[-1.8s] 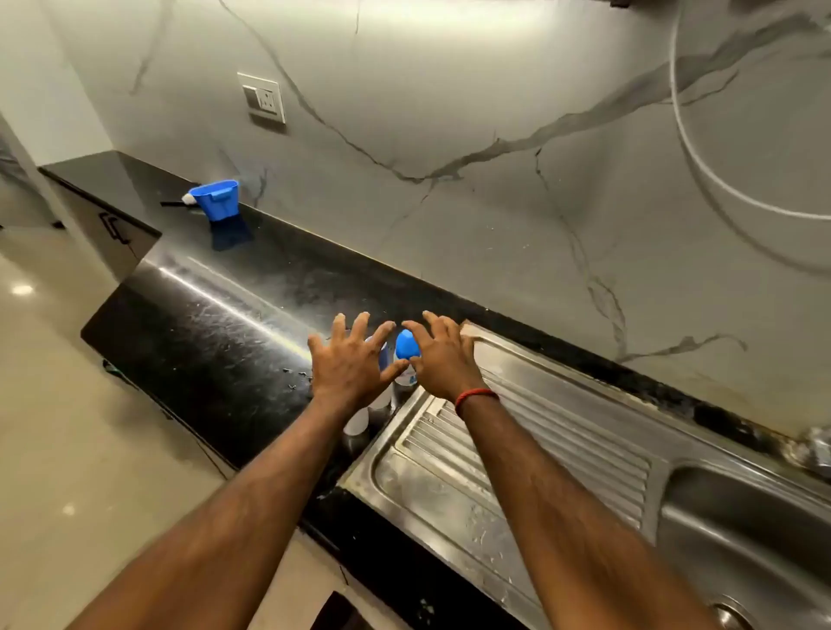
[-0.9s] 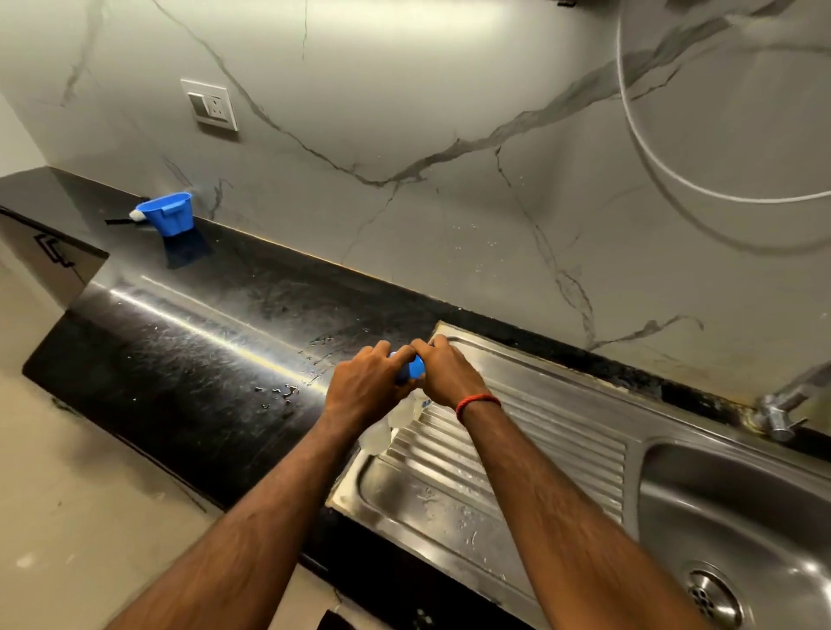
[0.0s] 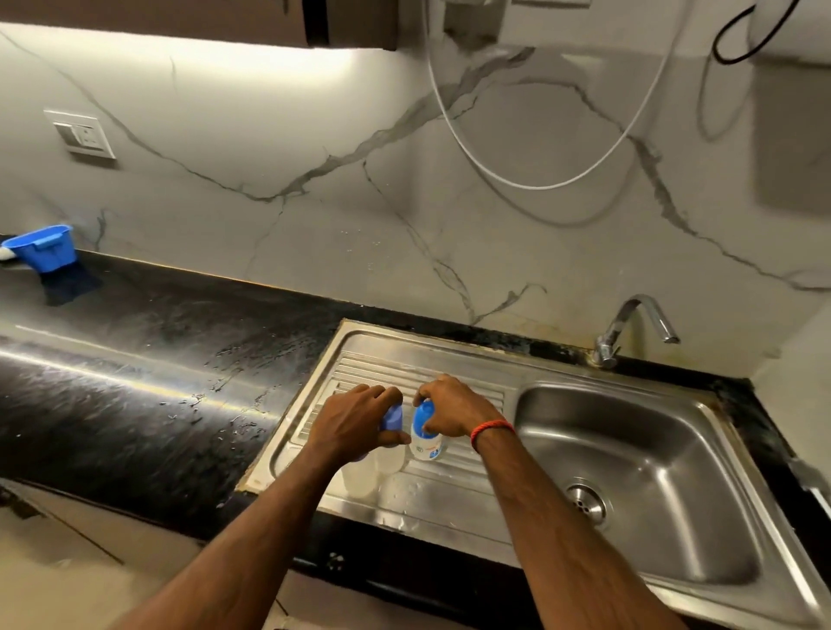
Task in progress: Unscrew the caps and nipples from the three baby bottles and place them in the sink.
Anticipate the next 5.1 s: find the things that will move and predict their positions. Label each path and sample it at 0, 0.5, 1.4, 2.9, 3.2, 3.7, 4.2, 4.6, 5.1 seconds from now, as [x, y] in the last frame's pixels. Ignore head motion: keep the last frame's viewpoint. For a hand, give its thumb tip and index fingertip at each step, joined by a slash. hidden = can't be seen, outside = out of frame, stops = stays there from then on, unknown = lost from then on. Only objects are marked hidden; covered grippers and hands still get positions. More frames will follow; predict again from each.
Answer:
small printed baby bottle: [426, 443] [440, 466] [449, 463] [644, 478] [624, 490] [592, 424] [562, 423] [558, 433] [547, 433]
clear baby bottle: [391, 451] [405, 471] stops
baby bottle with periwinkle cap: [360, 470] [374, 481] [371, 470] stops
bright blue bottle cap: [423, 417] [438, 441] [456, 429] [692, 464] [717, 453] [683, 401] [617, 448] [590, 475] [565, 509]
bright blue screw ring: hidden hidden hidden [658, 471] [640, 464] [606, 416] [575, 414] [567, 420] [558, 424]
clear silicone nipple: hidden hidden hidden hidden [656, 455] [620, 407] [585, 406] [575, 413] [565, 418]
periwinkle bottle cap: [392, 418] [408, 440] stops
left hand: [411, 433]/[399, 396] [429, 461]/[417, 420] [456, 436]/[440, 392] [685, 497]/[675, 466] [664, 485]/[656, 460] [626, 433]/[612, 411] [595, 432]/[578, 408] [585, 441]/[573, 409] [575, 443]/[560, 412]
right hand: [425, 431]/[416, 404] [439, 454]/[430, 427] [445, 448]/[446, 420] [651, 437]/[653, 447] [666, 427]/[666, 436] [650, 386]/[650, 387] [607, 453]/[599, 436] [577, 489]/[575, 468] [565, 522]/[553, 503]

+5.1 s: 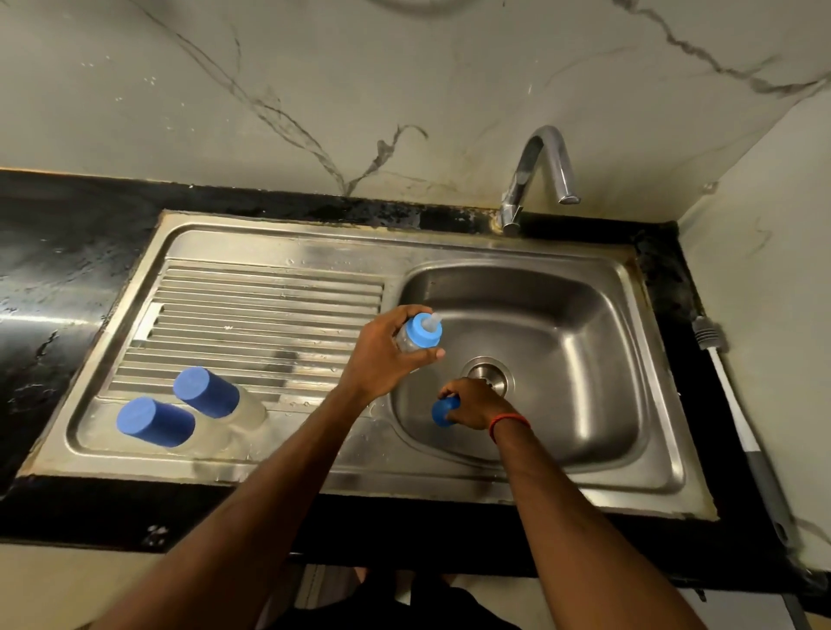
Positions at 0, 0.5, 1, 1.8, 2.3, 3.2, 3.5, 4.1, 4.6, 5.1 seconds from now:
small printed baby bottle: [410, 342] [415, 350] [420, 352] [448, 346] [448, 333] [450, 334] [456, 340] [462, 345] [462, 344] [457, 333]
bright blue bottle cap: [445, 410] [434, 425] stops
bright blue screw ring: [423, 330] [433, 339] [440, 344] [473, 351] [479, 336] [479, 333] [485, 338] [521, 333] [545, 320] [554, 333]
clear silicone nipple: [431, 321] [442, 333] [449, 337] [474, 328] [492, 322] [496, 327] [502, 333] [497, 334] [506, 326] [514, 343]
left hand: [442, 352]/[427, 313] [446, 363]/[430, 323] [452, 366]/[436, 326] [472, 365]/[447, 338] [466, 363]/[458, 334] [474, 368]/[459, 325] [480, 374]/[461, 334] [478, 377]/[466, 337] [470, 375]/[468, 336] [477, 365]/[461, 322]
right hand: [449, 418]/[441, 397] [441, 433]/[430, 408] [446, 402]/[440, 384] [450, 329]/[463, 340] [477, 354]/[461, 317] [471, 352]/[466, 297] [470, 356]/[465, 325] [486, 341]/[480, 323] [513, 316]/[510, 315] [516, 335]/[518, 334]

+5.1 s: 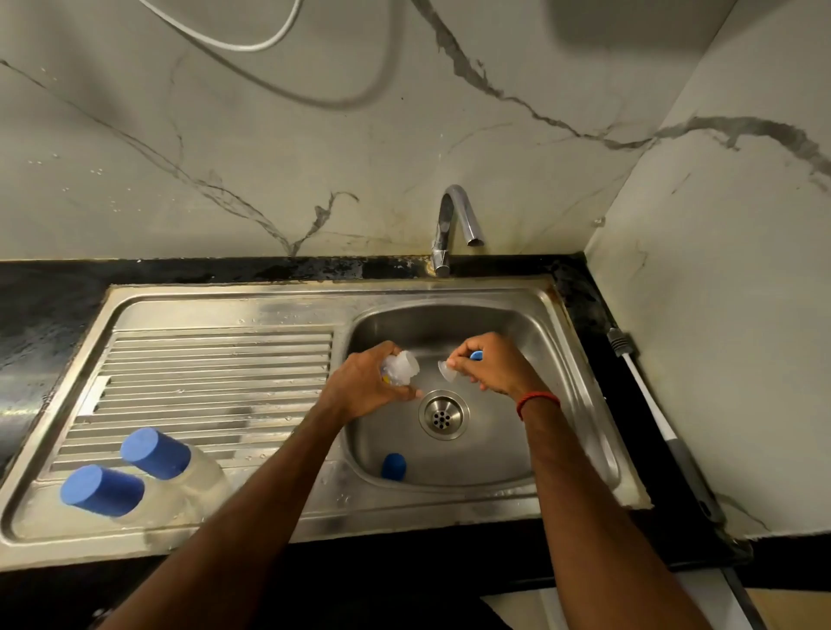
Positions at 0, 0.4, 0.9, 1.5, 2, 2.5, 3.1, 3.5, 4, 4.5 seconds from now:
small printed baby bottle: [399, 368] [396, 379] [388, 390] [398, 395] [409, 398] [420, 402] [445, 394] [488, 425] [499, 456] [500, 458]
bright blue screw ring: [476, 355] [451, 407] [436, 453] [448, 463] [458, 471] stops
clear silicone nipple: [448, 369] [434, 411] [427, 460] [430, 467] stops
left hand: [420, 394]/[402, 357] [416, 403]/[397, 364] [416, 411]/[397, 382] [426, 416]/[408, 385] [435, 417]/[418, 387] [443, 423]/[428, 392] [471, 420]/[439, 371] [467, 411]/[446, 369] [462, 406]/[445, 380] [464, 401]/[450, 373]
right hand: [452, 363]/[455, 361] [444, 417]/[436, 415] [438, 470]/[431, 463] [455, 444]/[442, 439] [465, 488]/[454, 462] [463, 465]/[452, 441] [445, 403]/[444, 387] [499, 437]/[481, 413] [519, 467]/[494, 447] [491, 438]/[473, 405]

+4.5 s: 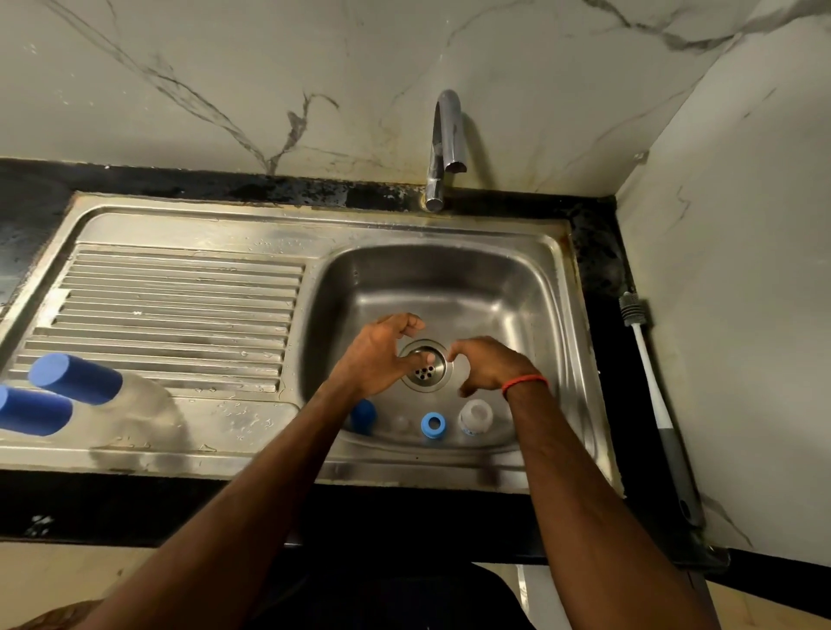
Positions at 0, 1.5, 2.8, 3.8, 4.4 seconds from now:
clear baby bottle: [140, 394] [132, 404] [284, 308] [312, 314] [313, 318]
periwinkle bottle cap: [75, 378] [72, 384] [270, 289] [382, 303] [365, 362]
left hand: [430, 357]/[421, 323] outside/[21, 299] [286, 316]/[273, 292] [331, 309]/[323, 299] [336, 318]/[323, 288]
right hand: [460, 398]/[448, 360] [54, 396]/[62, 367] [247, 248]/[287, 270] [373, 297]/[377, 291] [367, 375]/[359, 356]

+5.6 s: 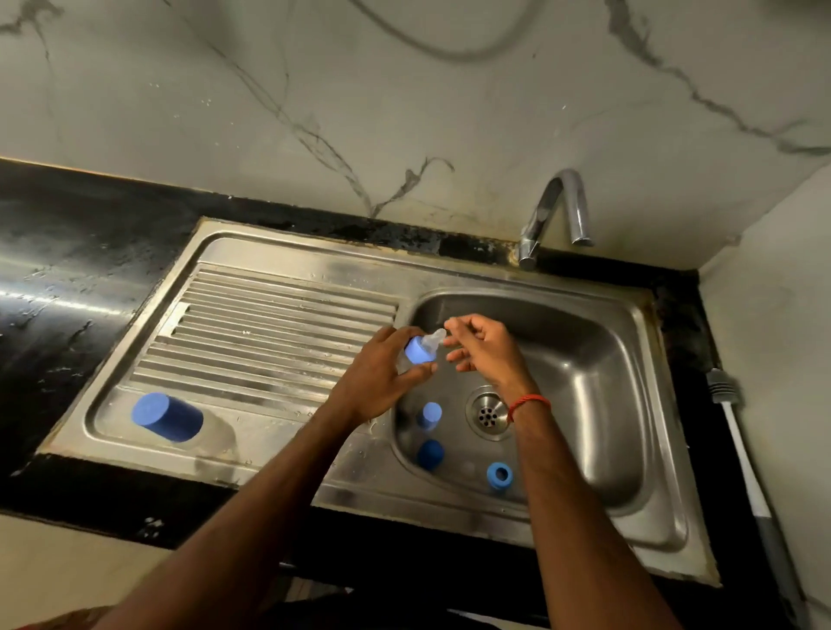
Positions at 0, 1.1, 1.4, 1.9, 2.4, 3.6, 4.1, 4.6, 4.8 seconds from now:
clear baby bottle: [405, 361] [434, 357] [438, 352] [431, 367] [438, 363] [462, 371] [466, 372] [459, 382] [456, 381]
periwinkle screw ring: [419, 349] [459, 360] [477, 342] [468, 336] [466, 329] [484, 329] [487, 327] [482, 336] [482, 333]
clear silicone nipple: [435, 339] [483, 338] [498, 338] [490, 340] [489, 330] [504, 327] [506, 326] [497, 331] [501, 332]
left hand: [436, 365]/[423, 337] [464, 399]/[453, 325] [454, 373]/[451, 345] [467, 337]/[461, 330] [468, 326]/[460, 321] [487, 318]/[477, 310] [490, 322]/[485, 313] [475, 330]/[477, 325] [467, 328]/[472, 325]
right hand: [450, 323]/[446, 331] [453, 356]/[457, 329] [478, 364]/[480, 334] [481, 352]/[479, 318] [486, 333]/[485, 314] [496, 330]/[495, 317] [508, 331]/[503, 309] [480, 360]/[484, 312] [481, 351]/[487, 310]

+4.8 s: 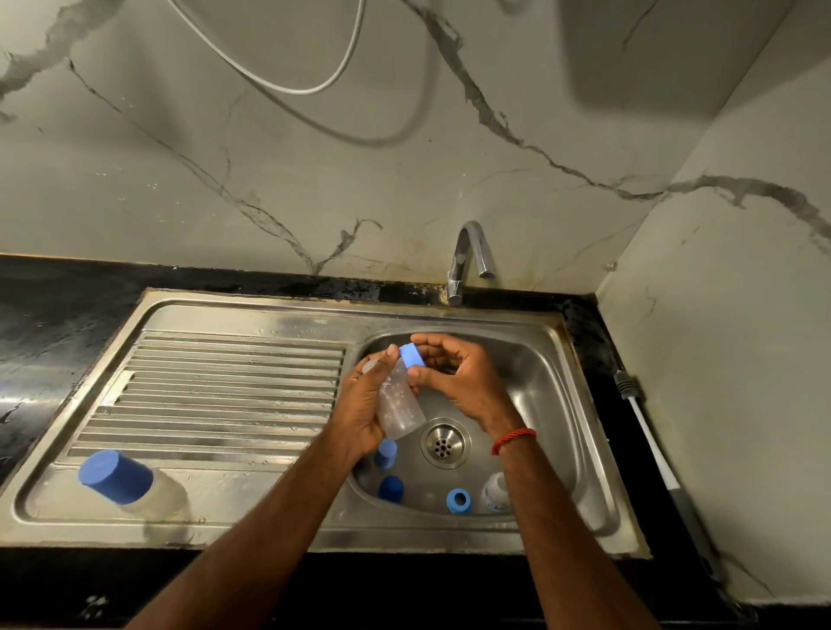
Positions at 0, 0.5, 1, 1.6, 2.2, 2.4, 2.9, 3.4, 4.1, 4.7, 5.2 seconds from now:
clear baby bottle: [396, 403] [390, 399] [376, 408] [385, 408] [395, 408] [400, 408] [407, 414] [415, 415] [459, 396] [494, 452] [500, 447]
periwinkle screw ring: [412, 356] [445, 366] [457, 400] [439, 451] [447, 449] [447, 454] [449, 464] [457, 472] stops
clear silicone nipple: [427, 353] [416, 361] [429, 409] [428, 456] [423, 473] stops
left hand: [400, 354]/[406, 353] [407, 360]/[400, 355] [390, 368]/[388, 368] [403, 392]/[393, 382] [412, 393]/[402, 385] [418, 393]/[407, 385] [424, 399]/[413, 390] [434, 402]/[424, 393] [484, 397]/[471, 391] [473, 398]/[457, 393] [471, 396]/[459, 390]
right hand: [413, 371]/[414, 336] [412, 362]/[412, 349] [431, 404]/[432, 400] [433, 460]/[428, 458] [437, 461]/[440, 457] [448, 445]/[448, 453] [443, 488]/[444, 466] [458, 478]/[453, 467] [465, 420]/[456, 378] [505, 467]/[482, 447] [514, 461]/[494, 439]

